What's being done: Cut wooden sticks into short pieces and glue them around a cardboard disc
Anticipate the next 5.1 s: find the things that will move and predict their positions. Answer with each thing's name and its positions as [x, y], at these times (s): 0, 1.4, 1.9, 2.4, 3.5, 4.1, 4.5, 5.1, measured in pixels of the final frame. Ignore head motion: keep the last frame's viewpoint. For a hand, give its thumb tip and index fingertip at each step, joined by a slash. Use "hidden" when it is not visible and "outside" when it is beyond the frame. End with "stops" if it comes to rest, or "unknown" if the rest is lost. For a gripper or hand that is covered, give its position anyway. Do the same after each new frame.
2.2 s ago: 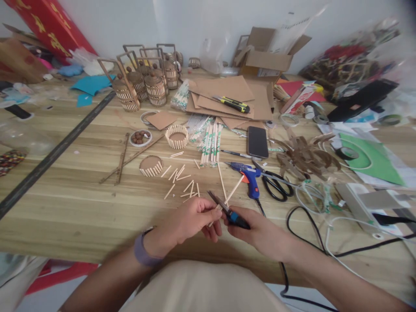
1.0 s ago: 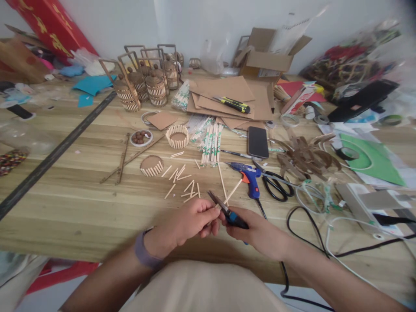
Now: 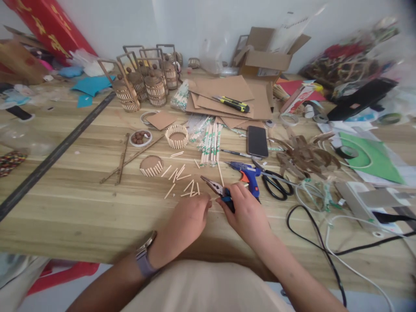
blue-handled pliers: [224, 195] [224, 196] [222, 192] [219, 198] [230, 211] [231, 214] stops
thin wooden stick: [220, 197] [214, 205] [210, 199] [214, 188] [222, 198] [223, 200] stops
left hand: [205, 203]/[208, 211] [226, 197]/[218, 210] [219, 192]/[216, 203] [221, 194]/[218, 199] [228, 201]/[221, 217] stops
right hand: [220, 197]/[222, 195] [220, 202]/[210, 191] [213, 200]/[213, 179] [208, 210]/[213, 183] [225, 225]/[221, 223] [226, 227]/[224, 227] [224, 228]/[221, 225] [226, 232]/[224, 229]

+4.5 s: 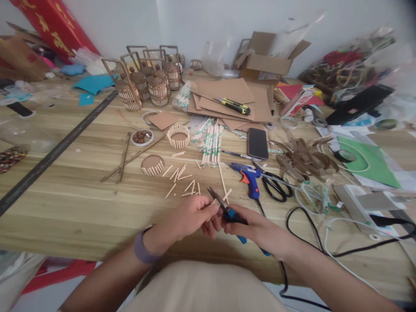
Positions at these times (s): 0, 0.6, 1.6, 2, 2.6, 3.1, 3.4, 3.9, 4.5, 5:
blue-handled pliers: [230, 214] [231, 217] [221, 197] [218, 193] [219, 203] [221, 194] [223, 195] [233, 184] [233, 188] [235, 175]
thin wooden stick: [223, 200] [224, 203] [214, 200] [212, 198] [207, 207] [209, 202] [209, 199] [204, 196] [193, 182] hidden
thin wooden stick: [223, 184] [223, 184] [223, 184] [223, 184] [223, 184] [223, 184] [223, 184] [223, 184] [230, 194] [229, 169]
left hand: [227, 203]/[218, 217] [228, 204]/[220, 219] [207, 204]/[213, 208] [204, 200]/[208, 204] [221, 198]/[216, 203] [222, 191]/[219, 199] [221, 189]/[221, 199] [211, 187]/[210, 195] [194, 178]/[195, 180] [226, 191]/[223, 198]
right hand: [225, 227]/[221, 224] [226, 232]/[225, 229] [221, 201]/[223, 202] [219, 198]/[220, 197] [215, 206]/[217, 208] [212, 204]/[212, 185] [212, 206]/[213, 184] [228, 192]/[228, 179] [231, 196]/[225, 189] [222, 180]/[224, 178]

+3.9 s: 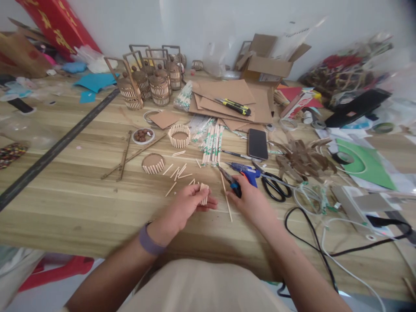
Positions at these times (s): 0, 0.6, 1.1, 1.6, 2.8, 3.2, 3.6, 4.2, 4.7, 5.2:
blue-handled pliers: [233, 184] [233, 187] [236, 174] [229, 190] [233, 211] [233, 212] [232, 215] [232, 213] [231, 214] [244, 198]
thin wooden stick: [204, 195] [193, 181] hidden hidden hidden hidden hidden hidden hidden hidden
thin wooden stick: [226, 194] [230, 193] [227, 168] [209, 171] [231, 185] [233, 187] [233, 189] [232, 189] [234, 188] [217, 170]
left hand: [211, 186]/[211, 194] [195, 177]/[195, 178] [226, 189]/[224, 196] [218, 179]/[215, 187] [225, 205]/[226, 222] [227, 208]/[227, 223] [225, 211]/[224, 226] [223, 204]/[222, 223] [222, 207]/[216, 226] [204, 190]/[203, 203]
right hand: [228, 191]/[228, 179] [231, 195]/[225, 188] [223, 179]/[225, 177] [211, 199]/[218, 180] [228, 226]/[223, 226] [228, 228]/[221, 226] [230, 230]/[224, 229] [226, 225]/[221, 222] [229, 227]/[227, 224] [235, 202]/[235, 203]

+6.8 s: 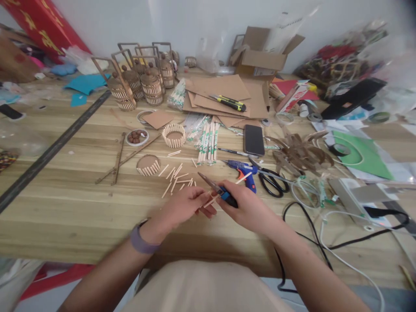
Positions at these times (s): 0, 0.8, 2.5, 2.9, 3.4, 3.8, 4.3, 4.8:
blue-handled pliers: [223, 193] [216, 195] [229, 212] [230, 214] [229, 213] [228, 214] [240, 205] [225, 196]
thin wooden stick: [224, 191] [213, 176] [227, 192] [229, 193] [227, 192] [227, 195] [212, 181] [231, 194]
left hand: [218, 192]/[211, 204] [217, 190]/[214, 198] [225, 206]/[221, 220] [223, 208]/[219, 224] [218, 205]/[217, 221] [218, 205]/[216, 223] [204, 194]/[204, 207] [206, 205]/[207, 214]
right hand: [219, 200]/[215, 198] [208, 206]/[208, 180] [225, 222]/[223, 226] [223, 226]/[219, 227] [220, 227]/[218, 222] [222, 227]/[223, 224] [230, 210]/[233, 213] [220, 198]/[224, 198]

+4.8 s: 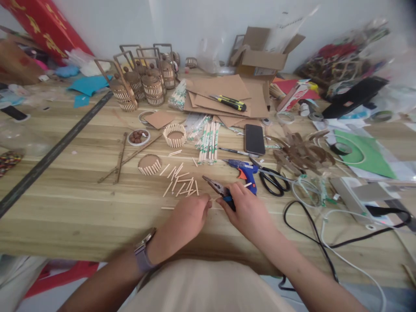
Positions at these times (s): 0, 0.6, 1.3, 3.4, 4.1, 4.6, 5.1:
blue-handled pliers: [225, 194] [224, 187] [222, 196] [232, 211] [230, 212] [231, 212] [238, 205]
thin wooden stick: [231, 192] [231, 186] [213, 207] [225, 196] [225, 197] [225, 197] [215, 187]
left hand: [206, 203]/[207, 212] [202, 194]/[202, 203] [224, 200]/[219, 208] [228, 205]/[223, 220] [221, 206]/[216, 221] [228, 203]/[221, 218] [210, 195]/[206, 211]
right hand: [220, 197]/[224, 196] [220, 190]/[224, 191] [216, 202]/[208, 194] [229, 225]/[226, 224] [225, 223]/[225, 223] [229, 226]/[227, 221] [230, 210]/[230, 211]

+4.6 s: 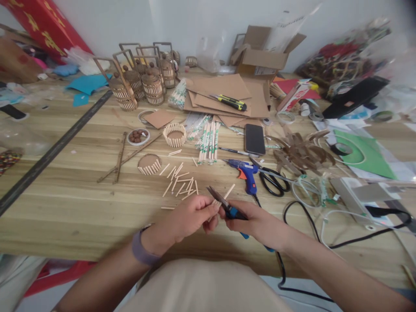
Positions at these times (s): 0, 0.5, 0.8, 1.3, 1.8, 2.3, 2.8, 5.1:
blue-handled pliers: [231, 212] [238, 205] [230, 194] [219, 188] [228, 193] [214, 184] [216, 174] [224, 183]
thin wooden stick: [226, 197] [215, 187] [216, 197] [212, 193] [208, 194] hidden hidden [205, 179]
black smartphone: [254, 140] [254, 140] [254, 140] [254, 140] [254, 140] [254, 140] hidden [340, 166]
left hand: [228, 203]/[221, 218] [210, 195]/[206, 211] [209, 200]/[209, 209] [202, 195]/[204, 201] [212, 188]/[212, 199] [219, 189]/[215, 192] unknown
right hand: [229, 226]/[227, 221] [230, 210]/[230, 211] [226, 195]/[224, 192] [219, 193]/[220, 193] [222, 194]/[222, 194] [208, 189]/[209, 186] [212, 178]/[213, 174] [391, 147]/[352, 149]

